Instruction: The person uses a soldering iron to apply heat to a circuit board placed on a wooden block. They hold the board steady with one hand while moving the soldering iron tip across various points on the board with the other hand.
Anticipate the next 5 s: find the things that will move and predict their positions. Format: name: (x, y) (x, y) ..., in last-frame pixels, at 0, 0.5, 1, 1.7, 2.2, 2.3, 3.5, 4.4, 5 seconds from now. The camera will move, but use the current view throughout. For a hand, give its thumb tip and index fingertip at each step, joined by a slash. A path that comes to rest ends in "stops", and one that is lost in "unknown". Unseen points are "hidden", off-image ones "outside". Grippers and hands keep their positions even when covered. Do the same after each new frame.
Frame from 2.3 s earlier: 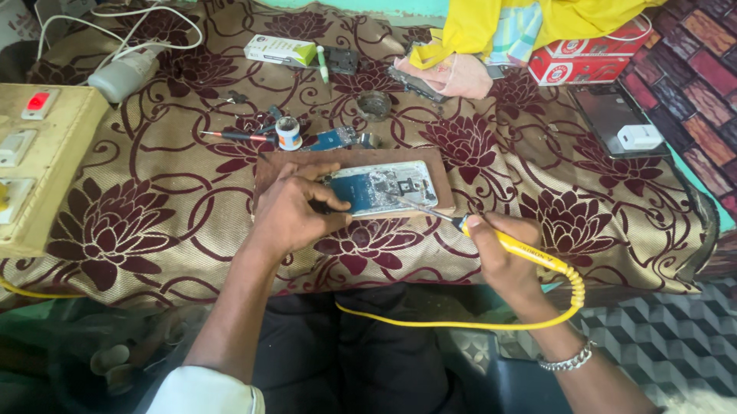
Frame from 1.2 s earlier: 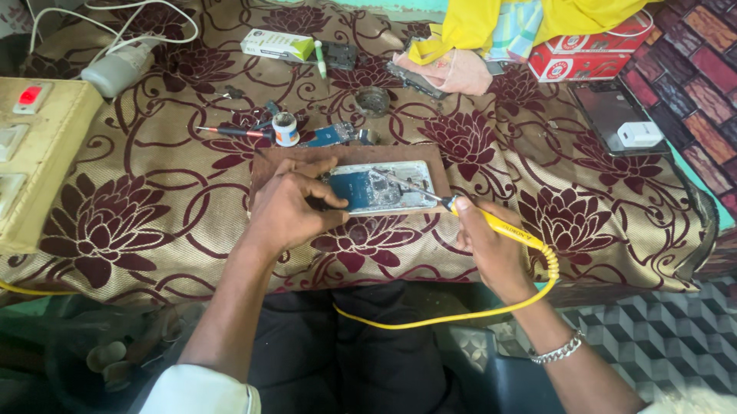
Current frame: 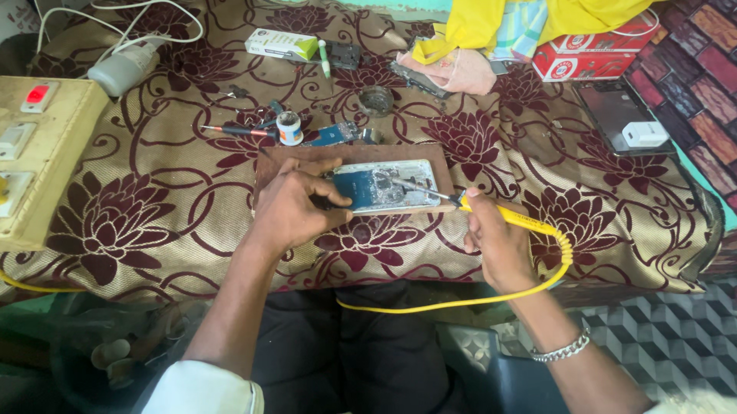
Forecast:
yellow soldering iron: (468, 202) (468, 203) (474, 215) (472, 211) (468, 201) (468, 201) (468, 199) (470, 200) (482, 207)
right hand: (476, 194)/(474, 220) (477, 196)/(478, 224) (480, 206)/(489, 234) (478, 204)/(480, 231) (477, 194)/(472, 219) (477, 194)/(471, 219) (477, 190)/(475, 224) (480, 191)/(479, 223) (490, 195)/(496, 226)

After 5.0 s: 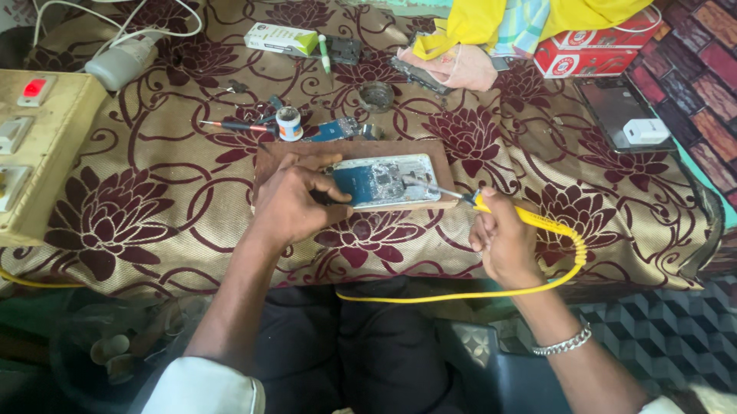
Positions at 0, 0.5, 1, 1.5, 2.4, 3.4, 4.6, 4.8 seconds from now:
left hand: (343, 215)/(348, 198) (343, 217)/(348, 199) (344, 216)/(346, 201) (344, 221)/(342, 204) (339, 209)/(338, 178) (340, 205)/(340, 169) (339, 203)/(339, 158) (338, 202)/(340, 157)
right hand: (491, 190)/(497, 221) (488, 200)/(498, 229) (489, 198)/(496, 227) (498, 200)/(505, 227) (488, 205)/(485, 233) (491, 199)/(487, 229) (503, 194)/(500, 226) (500, 195)/(497, 226)

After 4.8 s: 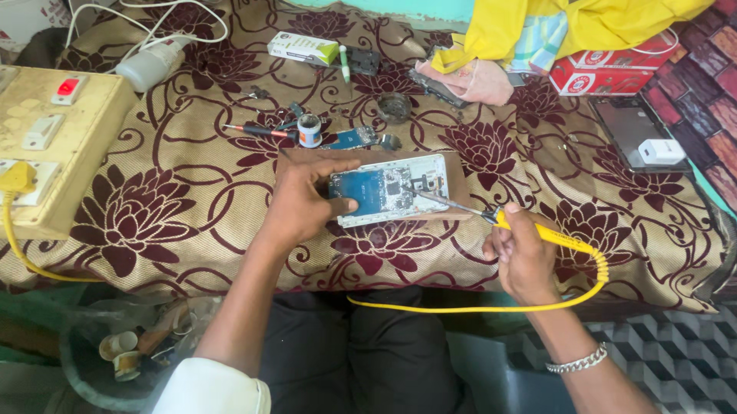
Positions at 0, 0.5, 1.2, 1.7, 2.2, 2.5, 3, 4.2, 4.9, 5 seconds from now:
yellow soldering iron: (503, 220) (489, 232) (486, 229) (500, 198) (501, 203) (505, 205) (501, 200) (497, 209) stops
left hand: (355, 208)/(358, 165) (356, 210)/(359, 165) (355, 210)/(355, 164) (360, 205)/(350, 175) (354, 223)/(355, 180) (355, 223)/(356, 181) (352, 224)/(353, 190) (356, 219)/(354, 189) stops
right hand: (515, 208)/(511, 238) (494, 223)/(497, 251) (488, 226)/(486, 222) (506, 206)/(500, 183) (513, 205)/(502, 196) (515, 197)/(503, 203) (513, 191)/(506, 204) (506, 202)/(498, 209) (497, 204)/(491, 207) (496, 204)/(490, 206)

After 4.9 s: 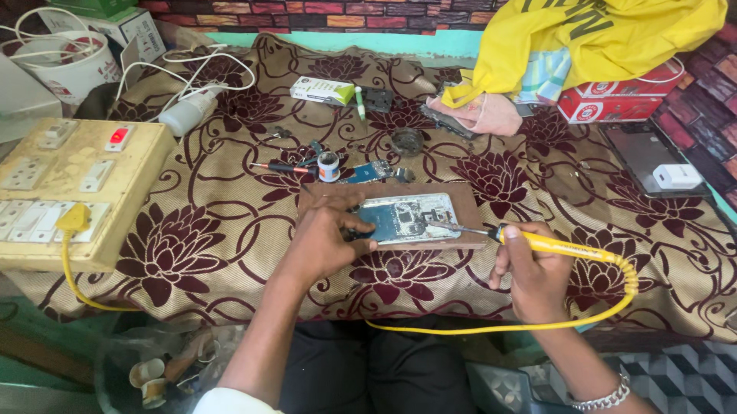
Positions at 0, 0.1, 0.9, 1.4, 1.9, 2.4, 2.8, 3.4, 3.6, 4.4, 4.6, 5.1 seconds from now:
left hand: (371, 248)/(371, 226) (372, 247)/(373, 225) (368, 247)/(370, 239) stops
right hand: (511, 232)/(505, 235) (509, 232)/(503, 234) (509, 230)/(501, 232) (506, 231)/(500, 233) (493, 236)/(490, 232) (511, 230)/(504, 229) (511, 229)/(504, 227) (520, 221)/(516, 226) (519, 221)/(514, 227) (501, 230)/(494, 229) (499, 230)/(490, 230) (515, 229)/(510, 233)

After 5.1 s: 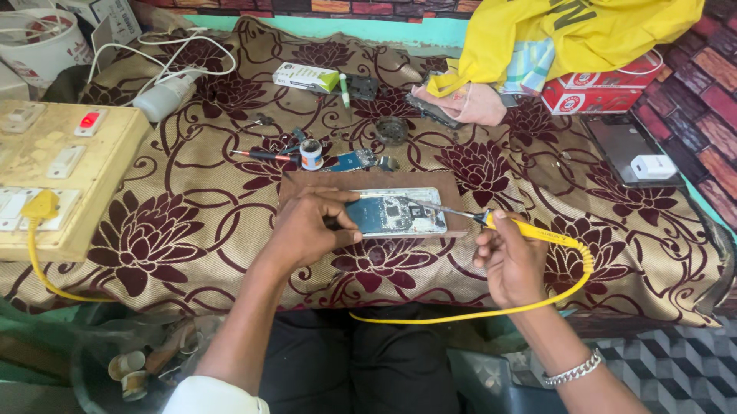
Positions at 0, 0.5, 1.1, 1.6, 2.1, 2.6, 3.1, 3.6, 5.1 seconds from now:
right hand: (501, 215)/(496, 220) (501, 217)/(496, 218) (496, 214)/(491, 218) (490, 212)/(487, 217) (488, 213)/(480, 217) (489, 212)/(478, 213) (501, 211)/(496, 215) (501, 213)/(496, 215) (487, 212)/(483, 215)

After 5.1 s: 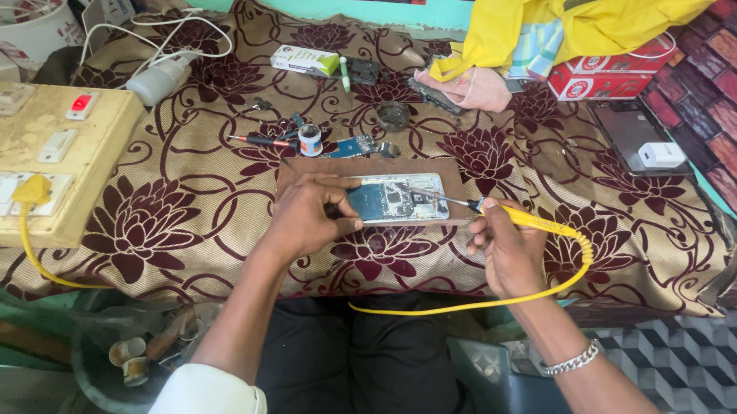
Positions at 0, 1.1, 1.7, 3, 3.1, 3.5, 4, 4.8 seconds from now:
right hand: (489, 204)/(485, 207) (501, 204)/(494, 210) (495, 207)/(490, 214) (498, 204)/(489, 215) (497, 206)/(492, 215) (504, 205)/(499, 212) (502, 206)/(496, 214) (508, 201)/(502, 211)

